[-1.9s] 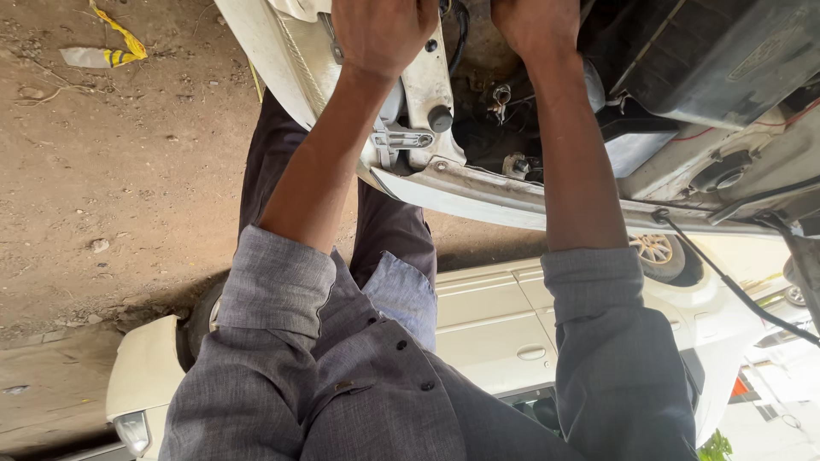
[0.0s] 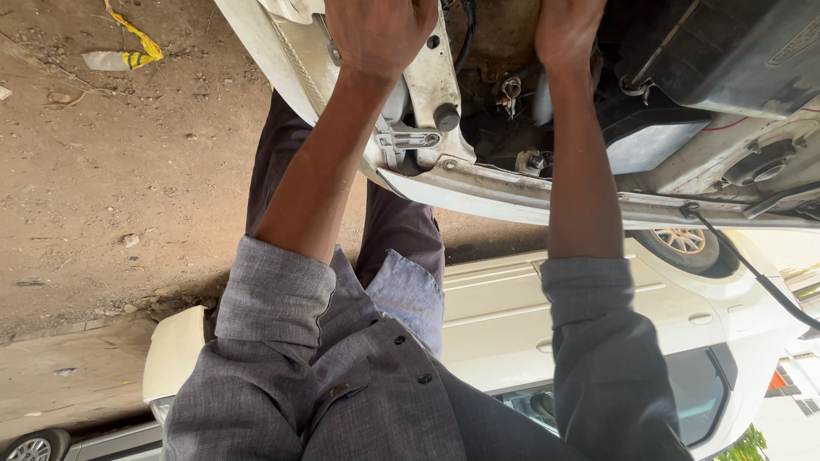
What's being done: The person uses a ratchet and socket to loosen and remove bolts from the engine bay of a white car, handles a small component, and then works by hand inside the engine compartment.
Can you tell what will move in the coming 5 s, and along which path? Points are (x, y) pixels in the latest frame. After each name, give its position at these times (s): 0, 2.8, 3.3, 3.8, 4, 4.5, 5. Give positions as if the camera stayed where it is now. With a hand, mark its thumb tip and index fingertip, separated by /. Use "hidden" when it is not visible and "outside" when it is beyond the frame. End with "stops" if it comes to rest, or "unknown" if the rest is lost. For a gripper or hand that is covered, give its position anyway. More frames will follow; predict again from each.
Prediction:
chrome ratchet wrench with dark grip and socket extension: (543, 83) (540, 61) (541, 68) (520, 50) (517, 69) (494, 44) (487, 25)
right hand: outside/(554, 2) outside unknown

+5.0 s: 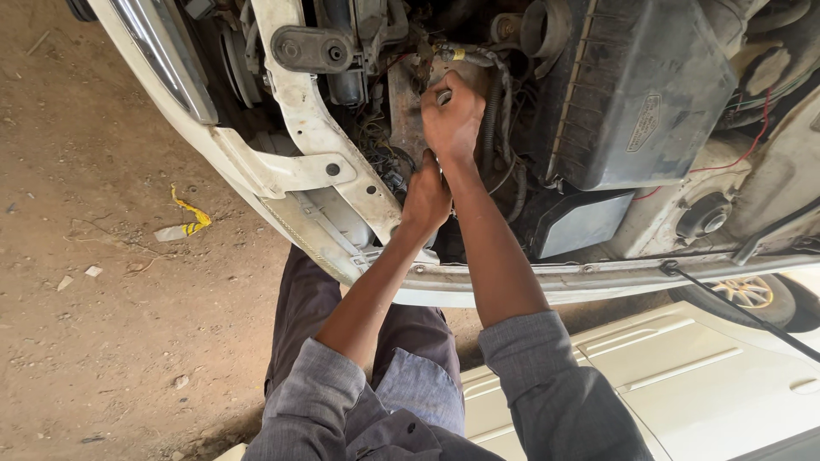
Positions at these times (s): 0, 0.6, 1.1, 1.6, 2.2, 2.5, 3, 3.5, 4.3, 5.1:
chrome ratchet wrench with dark grip and socket extension: (438, 164) (462, 157) (451, 158) (446, 158) (466, 157) (472, 153) (476, 154) (454, 174) (491, 175) (517, 166)
left hand: (453, 171)/(434, 155) (500, 152)/(493, 139) (473, 152)/(480, 149) (473, 158)/(468, 155) (487, 135)/(490, 131) (494, 133)/(492, 123) (495, 160)/(479, 142) (423, 134)/(413, 141) (415, 122)/(405, 134) (415, 118)/(406, 129)
right hand: (434, 92)/(436, 94) (421, 102)/(421, 87) (421, 86)/(429, 78) (427, 82)/(432, 78) (421, 101)/(418, 81) (432, 95)/(432, 79) (484, 79)/(491, 80) (437, 95)/(444, 72) (513, 105)/(515, 103) (507, 94)/(511, 92)

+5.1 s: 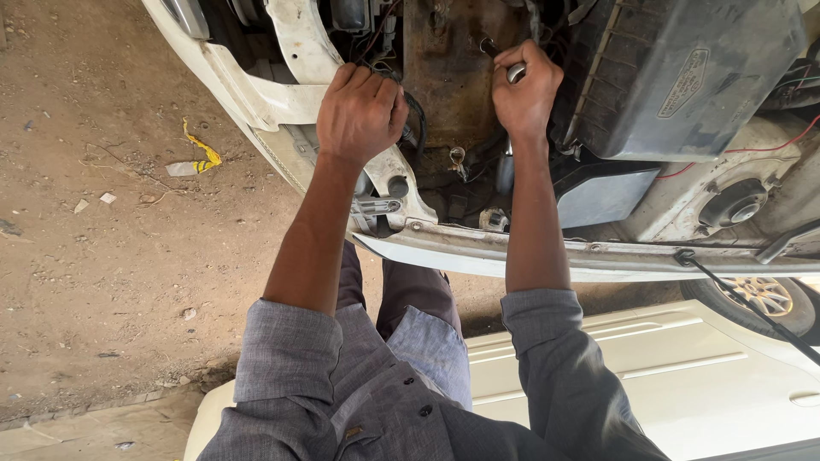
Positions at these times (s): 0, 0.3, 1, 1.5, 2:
chrome ratchet wrench with dark grip and socket extension: (509, 145) (511, 143) (511, 134) (519, 138) (485, 133)
left hand: (396, 88)/(386, 99) (395, 86)/(385, 97) (402, 84)/(392, 94) (521, 170)/(506, 156) (484, 143)/(471, 143)
right hand: (503, 65)/(506, 63) (505, 63)/(505, 61) (505, 44)/(503, 34) (519, 51)/(519, 54) (529, 56)/(531, 54)

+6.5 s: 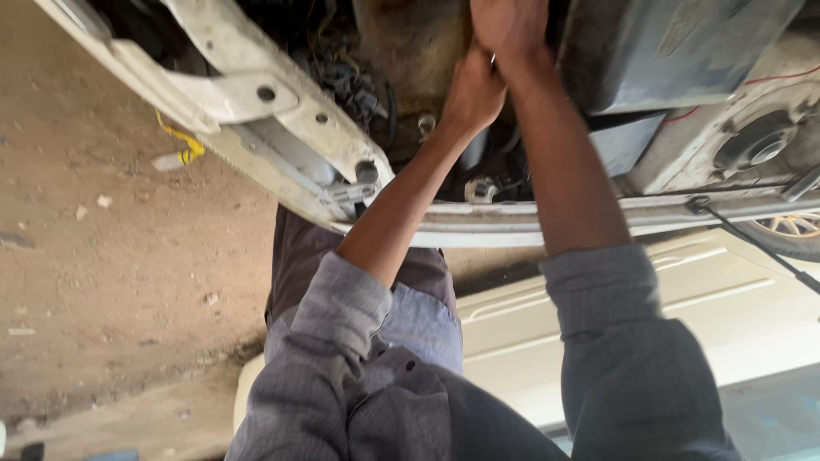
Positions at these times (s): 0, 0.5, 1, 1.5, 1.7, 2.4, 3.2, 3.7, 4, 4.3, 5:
chrome ratchet wrench with dark grip and socket extension: (488, 74) (449, 110) (461, 105) (452, 101) (481, 88) (442, 86) (418, 53) (442, 67) (456, 76) (476, 76) (467, 88)
left hand: (508, 64)/(506, 46) (474, 79)/(474, 76) (493, 65)/(480, 46) (477, 63)/(469, 67) (501, 56)/(486, 43) (473, 48)/(469, 60) (445, 39)/(436, 41) (455, 56)/(438, 46) (483, 55)/(472, 63) (516, 69)/(496, 56) (500, 46)/(483, 39)

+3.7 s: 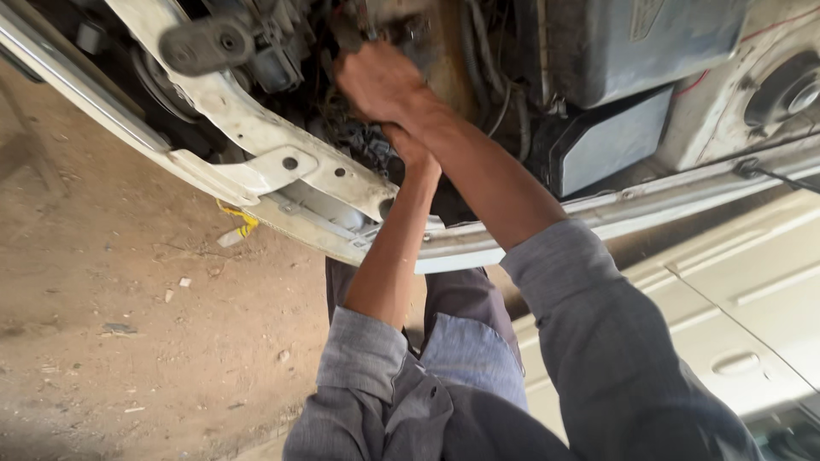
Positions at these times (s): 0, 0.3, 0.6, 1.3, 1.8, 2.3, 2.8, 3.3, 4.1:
chrome ratchet wrench with dark grip and socket extension: (416, 111) (429, 116) (445, 113) (445, 123) (464, 114) (437, 123) (459, 107) (435, 130) hidden
left hand: (429, 99)/(414, 94) (451, 93)/(446, 101) (480, 99)/(462, 92) (465, 83)/(452, 80) (478, 78)/(474, 76) (458, 85)/(448, 96) (481, 85)/(467, 72) (460, 95)/(453, 97) (462, 80)/(450, 69)
right hand: (359, 89)/(363, 85) (394, 37)/(400, 35) (425, 31)/(428, 28) (437, 12)/(446, 26) (412, 29)/(422, 31) unknown

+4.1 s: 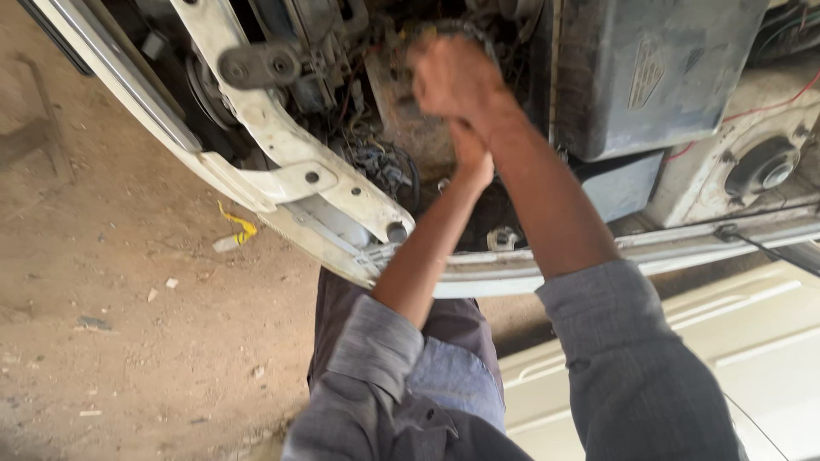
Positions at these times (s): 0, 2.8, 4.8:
chrome ratchet wrench with dark grip and socket extension: hidden (511, 189) (540, 212)
right hand: (427, 80)/(426, 62) (514, 159)/(505, 164) (546, 225)/(563, 213)

